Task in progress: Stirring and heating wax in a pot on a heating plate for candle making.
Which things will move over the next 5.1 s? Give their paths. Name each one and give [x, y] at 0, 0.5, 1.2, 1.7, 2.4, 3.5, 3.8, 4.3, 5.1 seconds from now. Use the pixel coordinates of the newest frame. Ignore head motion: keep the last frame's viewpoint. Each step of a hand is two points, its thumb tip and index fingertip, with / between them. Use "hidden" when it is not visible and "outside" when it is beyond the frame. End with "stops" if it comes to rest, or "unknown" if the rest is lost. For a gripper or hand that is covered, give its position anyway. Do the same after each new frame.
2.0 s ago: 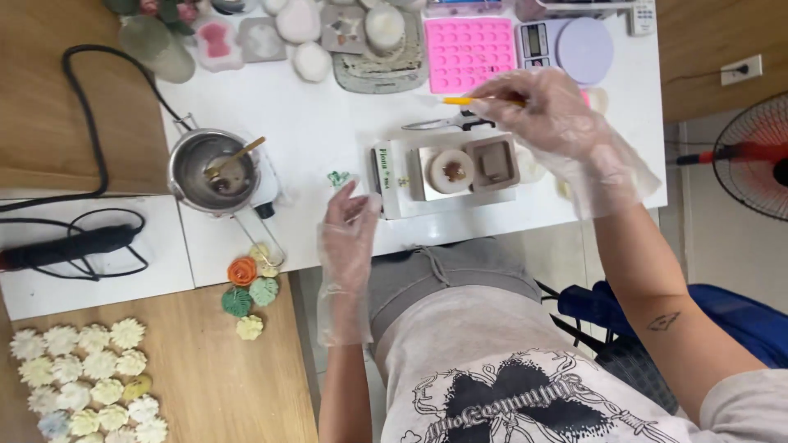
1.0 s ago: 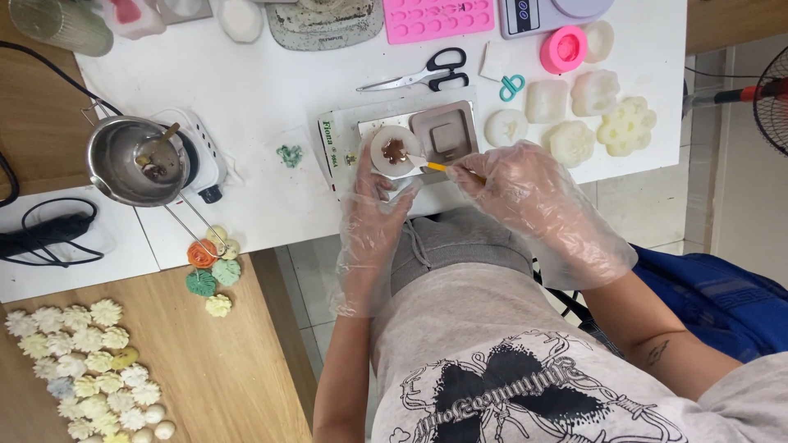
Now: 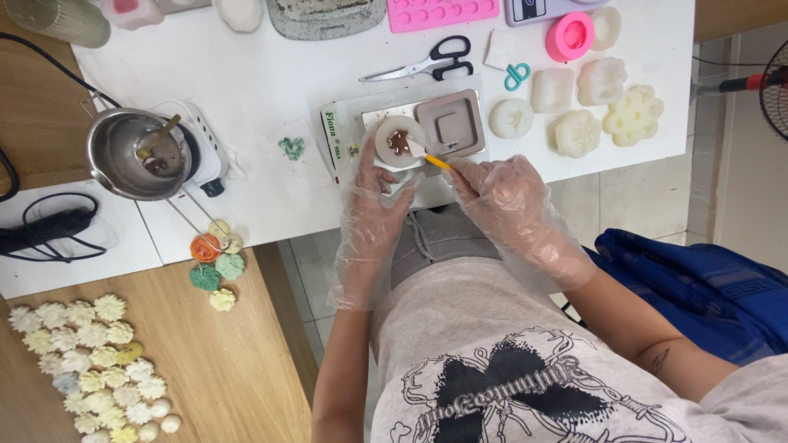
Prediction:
yellow-handled spatula with white tip: [438, 161] [441, 169] [434, 162] [427, 161] [430, 163] [434, 161] [442, 158] [310, 170] [210, 170]
left hand: [418, 187]/[369, 134] [413, 188]/[368, 134] [416, 187]/[368, 136] [413, 188]/[368, 135] [412, 187]/[370, 134] [416, 183]/[370, 133] [416, 185]/[372, 134] [377, 233]/[319, 189] [228, 204]/[245, 192]
right hand: [449, 174]/[457, 170] [453, 180]/[460, 176] [443, 172]/[451, 160] [436, 172]/[437, 154] [438, 175]/[442, 160] [440, 173]/[442, 158] [453, 171]/[453, 156] [323, 178]/[313, 159] [251, 175]/[214, 167]

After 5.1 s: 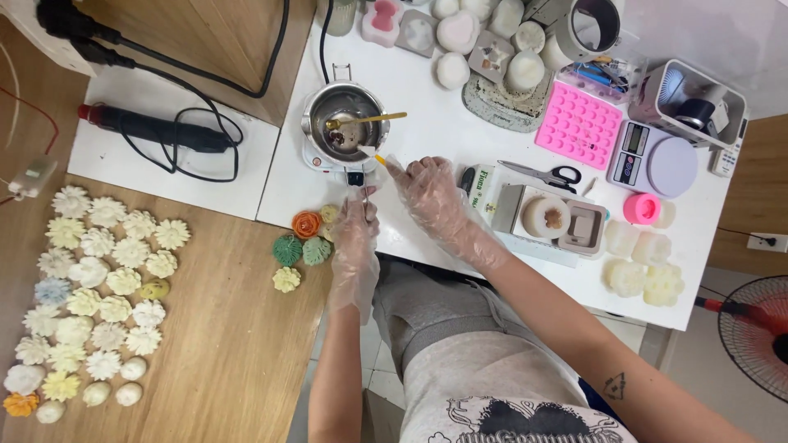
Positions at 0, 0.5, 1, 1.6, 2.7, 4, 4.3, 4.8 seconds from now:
yellow-handled spatula with white tip: [383, 161] [392, 162] [391, 168] [458, 196] [616, 232] [593, 231] stops
left hand: [359, 195]/[373, 192] [359, 197]/[373, 190] [356, 189]/[373, 187] [360, 189]/[372, 187] [364, 212]/[334, 213] [490, 229]/[467, 208] stops
right hand: [409, 181]/[393, 161] [411, 178]/[402, 161] [404, 177]/[402, 170] [474, 209]/[469, 199] [637, 248]/[626, 239] [606, 246]/[604, 231] stops

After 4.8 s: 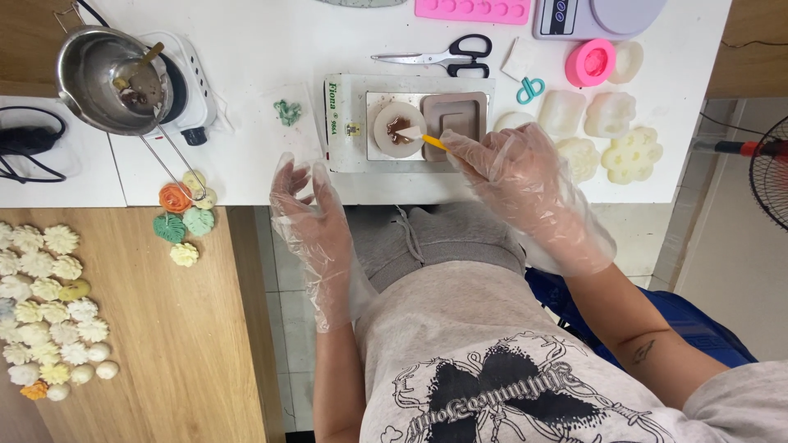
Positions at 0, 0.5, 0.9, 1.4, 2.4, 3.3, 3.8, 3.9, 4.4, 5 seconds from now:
yellow-handled spatula with white tip: [435, 141] [422, 133] [420, 133] [424, 113] [441, 116] [452, 119] [457, 133] [456, 136] [446, 150] [269, 137]
left hand: [323, 175]/[286, 158] [327, 177]/[292, 159] [328, 176]/[290, 159] [328, 175]/[291, 158] [327, 177]/[295, 160] [329, 175]/[300, 150] [330, 175]/[304, 146] [329, 176]/[305, 148] [314, 179]/[290, 150] [290, 185]/[269, 160]
right hand: [457, 158]/[449, 138] [451, 147]/[438, 130] [447, 145]/[431, 125] [439, 122]/[436, 100] [461, 122]/[454, 110] [467, 132]/[467, 121] [465, 149]/[465, 137] [464, 153]/[463, 140] [454, 164]/[457, 152] [307, 175]/[305, 136]

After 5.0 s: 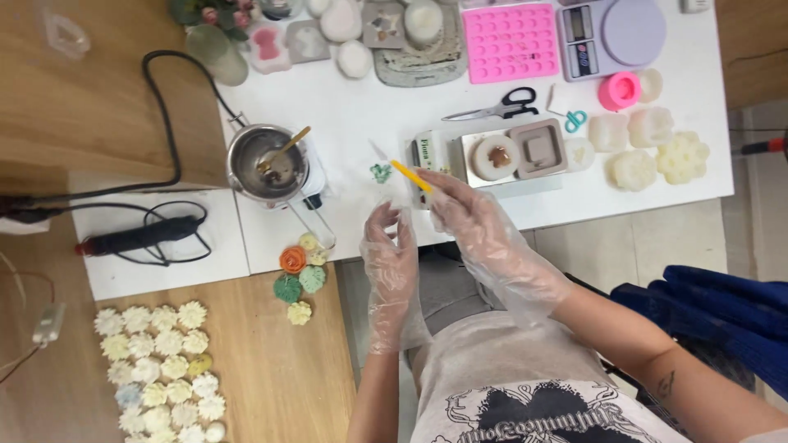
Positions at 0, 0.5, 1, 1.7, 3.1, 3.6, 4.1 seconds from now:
yellow-handled spatula with white tip: [410, 175] [368, 159] [595, 81] [472, 45] [482, 49] stops
round white silicone mold with brown wax: [496, 158] [496, 158] [496, 158] [496, 158] [458, 196] stops
left hand: [403, 221]/[384, 203] [376, 224]/[361, 211] [449, 177]/[414, 156] [651, 144]/[586, 106] [455, 225]/[427, 169] [457, 215]/[449, 162] [452, 220]/[446, 168]
right hand: [438, 201]/[423, 174] [422, 182]/[381, 175] [617, 100]/[606, 94] [485, 50]/[484, 37] [478, 223]/[468, 165] [476, 209]/[468, 163] [475, 216]/[460, 167]

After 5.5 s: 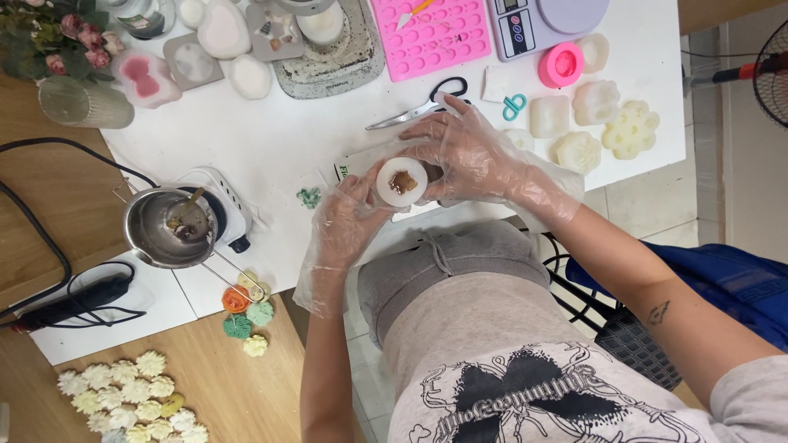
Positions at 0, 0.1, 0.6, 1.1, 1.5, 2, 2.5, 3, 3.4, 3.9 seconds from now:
round white silicone mold with brown wax: [401, 182] [394, 183] [309, 160] [263, 146] [255, 141] [240, 128] [239, 112] [237, 110] [220, 112] [220, 112]
left hand: [396, 211]/[381, 158] [390, 210]/[373, 157] [325, 188]/[291, 143] [295, 168]/[253, 143] [282, 155]/[244, 143] [269, 140]/[228, 133] [263, 124]/[223, 115] [264, 124]/[223, 113] [270, 131]/[220, 125] [311, 201]/[283, 192]
right hand: [424, 205]/[400, 157] [418, 203]/[392, 156] [354, 173]/[312, 131] [301, 153]/[255, 127] [287, 143]/[247, 128] [251, 114]/[234, 113] [249, 90]/[229, 91] [243, 91]/[215, 81] [258, 121]/[209, 90] [238, 207]/[223, 165]

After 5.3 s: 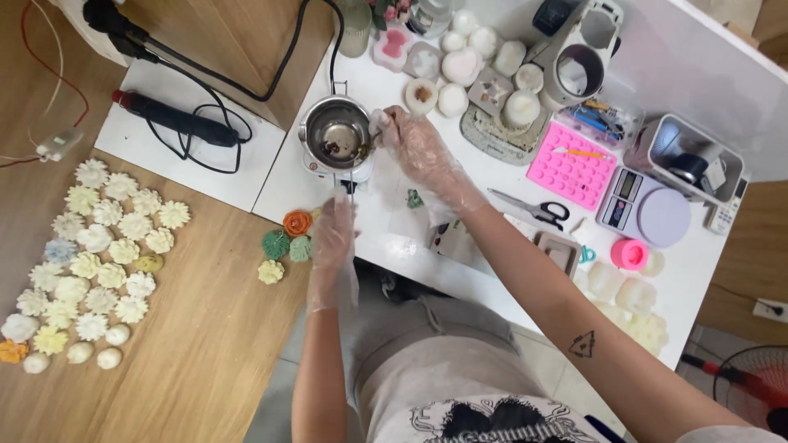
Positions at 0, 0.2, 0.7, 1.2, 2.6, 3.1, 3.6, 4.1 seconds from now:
gold stirring spoon: [368, 143] [366, 132] [341, 109] [343, 108] [350, 98] [346, 103] [346, 108] [359, 94]
left hand: [343, 200]/[339, 196] [348, 186]/[370, 197] [358, 175]/[381, 193] [347, 173]/[370, 192] [333, 168]/[353, 200] [331, 165]/[350, 198] [332, 165]/[353, 197] [341, 178]/[349, 193]
right hand: [383, 123]/[383, 124] [374, 113]/[380, 117] [362, 92]/[362, 103] [358, 101]/[358, 102] [349, 77]/[353, 96] [347, 82]/[350, 97] [346, 101]/[351, 103] [355, 76]/[362, 98]

